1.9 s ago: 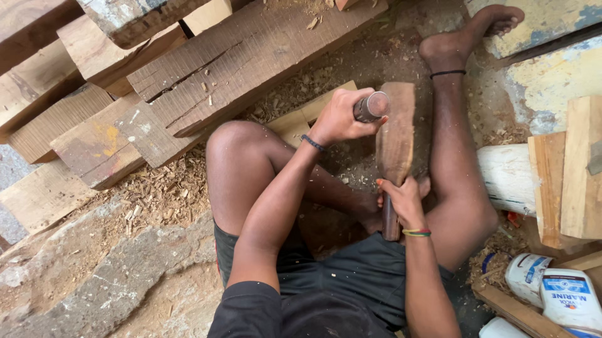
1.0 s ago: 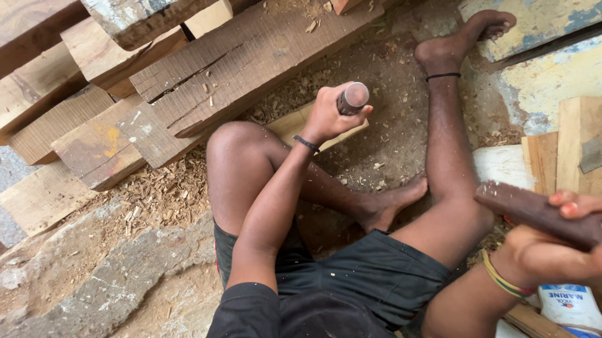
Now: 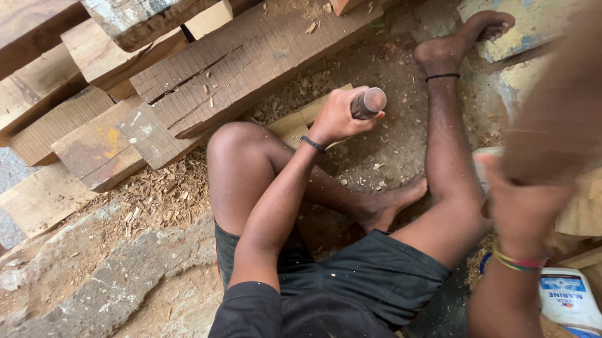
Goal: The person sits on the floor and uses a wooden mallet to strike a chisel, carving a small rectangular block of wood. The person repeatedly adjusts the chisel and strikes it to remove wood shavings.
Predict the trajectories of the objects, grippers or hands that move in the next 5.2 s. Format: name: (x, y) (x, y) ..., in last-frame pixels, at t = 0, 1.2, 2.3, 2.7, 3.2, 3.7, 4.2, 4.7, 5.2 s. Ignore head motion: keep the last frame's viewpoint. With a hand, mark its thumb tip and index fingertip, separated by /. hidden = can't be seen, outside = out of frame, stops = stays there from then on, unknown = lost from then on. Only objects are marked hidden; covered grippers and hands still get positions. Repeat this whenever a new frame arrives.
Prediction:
wooden mallet: (560, 117) (413, 124) outside (429, 177) (376, 199) (385, 190) (382, 183) stops
chisel with dark handle: (365, 106) (358, 115) (355, 106) (328, 96) (298, 112) (289, 108) (351, 80) (368, 115) (369, 119)
left hand: (381, 118)/(372, 103) (376, 125)/(373, 97) (377, 116)/(368, 106) (353, 109)/(361, 83) (322, 130)/(312, 108) (319, 124)/(312, 105) (383, 89)/(370, 86) (388, 125)/(376, 114) (390, 131)/(376, 119)
right hand: (492, 159)/(522, 151) (430, 178)/(470, 131) (522, 182)/(549, 182) (402, 210)/(400, 215) (369, 229)/(372, 229) (372, 220)/(372, 226) (370, 214)/(371, 220) (369, 207)/(369, 214) (369, 206)/(370, 212)

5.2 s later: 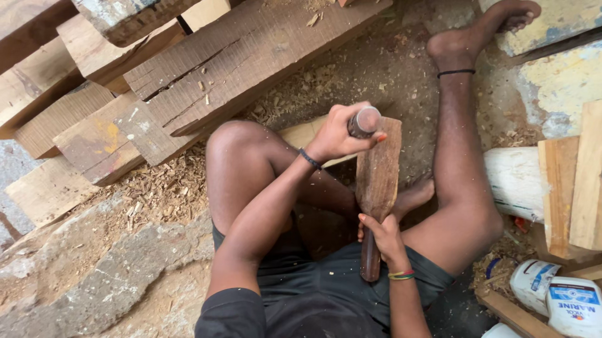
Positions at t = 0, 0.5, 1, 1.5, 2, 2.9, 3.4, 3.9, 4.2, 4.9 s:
wooden mallet: (377, 186) (373, 186) (575, 230) (449, 169) outside (592, 273) (424, 169) (577, 277) (421, 163) (590, 264)
chisel with dark handle: (360, 126) (362, 125) (365, 125) (376, 140) (370, 140) (371, 144) (371, 144) (371, 146) (364, 149) (373, 149)
left hand: (382, 140)/(368, 126) (382, 139)/(372, 123) (381, 143)/(372, 122) (389, 160)/(380, 138) (383, 163)/(373, 144) (383, 168)/(378, 150) (377, 162)/(381, 142) (378, 168)/(373, 151) (378, 169)/(376, 151) (378, 171)/(382, 152)
right hand: (362, 215)/(363, 221) (359, 216)/(360, 220) outside/(598, 226) (423, 220)/(472, 196) (576, 250)/outside (557, 266)/(594, 262) (425, 229)/(474, 203) (563, 267)/outside (442, 233)/(489, 211) (583, 263)/outside

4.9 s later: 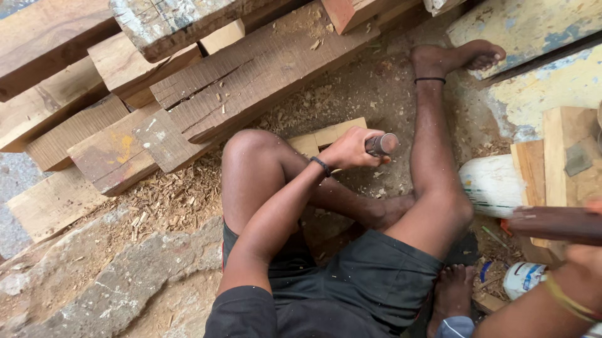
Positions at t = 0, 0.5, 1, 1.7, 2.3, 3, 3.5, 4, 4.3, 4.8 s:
wooden mallet: (564, 224) (509, 164) (418, 159) (554, 209) (559, 159) (413, 184) (382, 170) (385, 158) stops
chisel with dark handle: (375, 146) (372, 148) (366, 148) (378, 145) (375, 143) (353, 122) (323, 108) (301, 118) (343, 134) (360, 148)
left hand: (382, 164)/(383, 148) (380, 166)/(384, 150) (376, 163)/(384, 146) (386, 164)/(383, 150) (380, 160)/(389, 145) (372, 130)/(366, 124) (338, 99)/(335, 103) (321, 106)/(311, 106) (363, 138)/(352, 129) (380, 156)/(368, 145)
right hand: (560, 224)/(586, 203) (460, 218)/(501, 200) (434, 209)/(471, 177) (442, 200)/(481, 176) (469, 200)/(528, 182) (400, 219)/(406, 213) (371, 201)/(369, 206) (374, 182)/(370, 189) (374, 184)/(370, 191) (370, 185)/(367, 196)

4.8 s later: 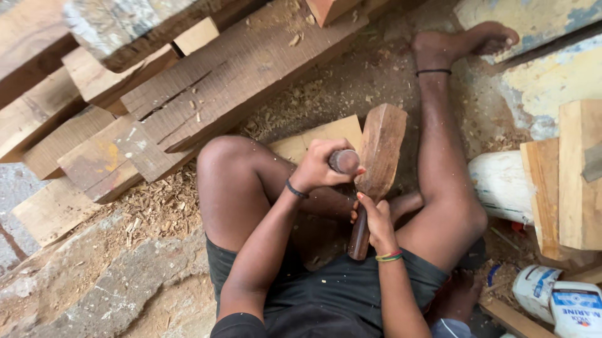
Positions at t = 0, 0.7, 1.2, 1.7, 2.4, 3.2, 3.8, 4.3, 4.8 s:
wooden mallet: (378, 167) (389, 181) (551, 266) (561, 232) (556, 264) (458, 177) (386, 167) (596, 176) (433, 180)
chisel with dark handle: (340, 161) (344, 142) (352, 160) (345, 163) (341, 161) (338, 165) (339, 164) (339, 163) (350, 165)
left hand: (361, 171)/(348, 159) (367, 157)/(354, 141) (370, 176)/(359, 155) (363, 181)/(351, 162) (349, 179)/(353, 167) (349, 184)/(352, 171) (355, 177)/(358, 161) (355, 181)/(352, 168) (359, 182)/(361, 163)
right hand: (360, 194)/(357, 205) (365, 216)/(369, 217) (510, 256)/(560, 241) (581, 235)/(597, 228) (485, 245)/(525, 249) (414, 220)/(462, 212) (431, 217)/(455, 187) (459, 219)/(500, 221) (395, 213)/(430, 179)

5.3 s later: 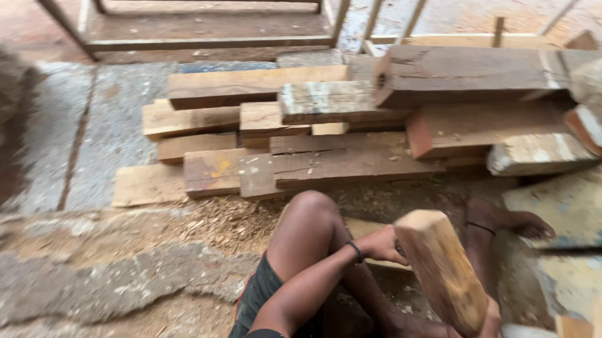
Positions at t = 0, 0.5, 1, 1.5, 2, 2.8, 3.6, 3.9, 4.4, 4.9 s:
wooden mallet: (444, 272) (478, 319) outside outside outside outside outside outside outside outside
chisel with dark handle: (400, 248) (410, 242) (383, 257) (395, 212) (391, 223) (423, 226) (423, 221) (430, 219) (413, 212) (423, 215)
left hand: (407, 264)/(414, 247) (420, 254)/(418, 240) (395, 248)/(388, 240) (403, 224)/(399, 204) (414, 234)/(400, 219) (438, 245)/(423, 224) (440, 235)/(427, 220) (448, 233)/(441, 220) (440, 215)/(433, 209) (442, 224)/(436, 212)
right hand: (432, 291)/(460, 278) (434, 262)/(450, 257) outside outside outside outside outside outside outside outside

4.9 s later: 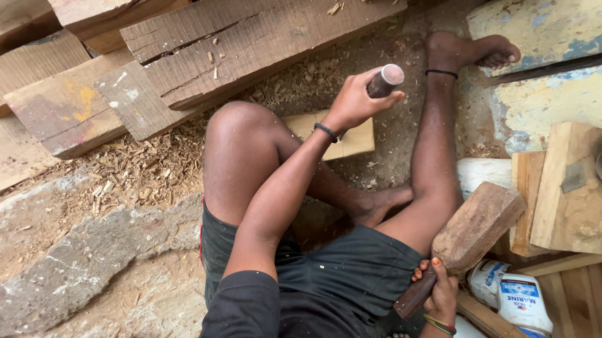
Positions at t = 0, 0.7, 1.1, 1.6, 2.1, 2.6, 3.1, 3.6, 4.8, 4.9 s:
wooden mallet: (470, 238) (471, 234) (543, 243) (480, 105) (443, 171) (535, 176) (433, 126) (514, 171) (407, 88) (398, 85)
chisel with dark handle: (376, 88) (378, 86) (373, 103) (386, 106) (391, 105) (378, 91) (381, 110) (404, 104) (349, 63) (354, 68)
left hand: (401, 96)/(393, 76) (402, 95)/(392, 78) (398, 111)/(390, 93) (398, 120)/(392, 99) (398, 123)/(402, 102) (401, 105)/(392, 88) (398, 129)/(398, 106) (417, 119)/(411, 100) (376, 74)/(362, 54) (377, 77)/(365, 56)
right hand: (437, 259)/(428, 263) (438, 261)/(430, 265) (450, 233)/(463, 229) (454, 180)/(498, 146) (406, 209)/(435, 192) (489, 190)/(519, 183) (435, 187)/(484, 152) (428, 206)/(442, 206) (376, 128)/(396, 118) (352, 129)/(360, 125)

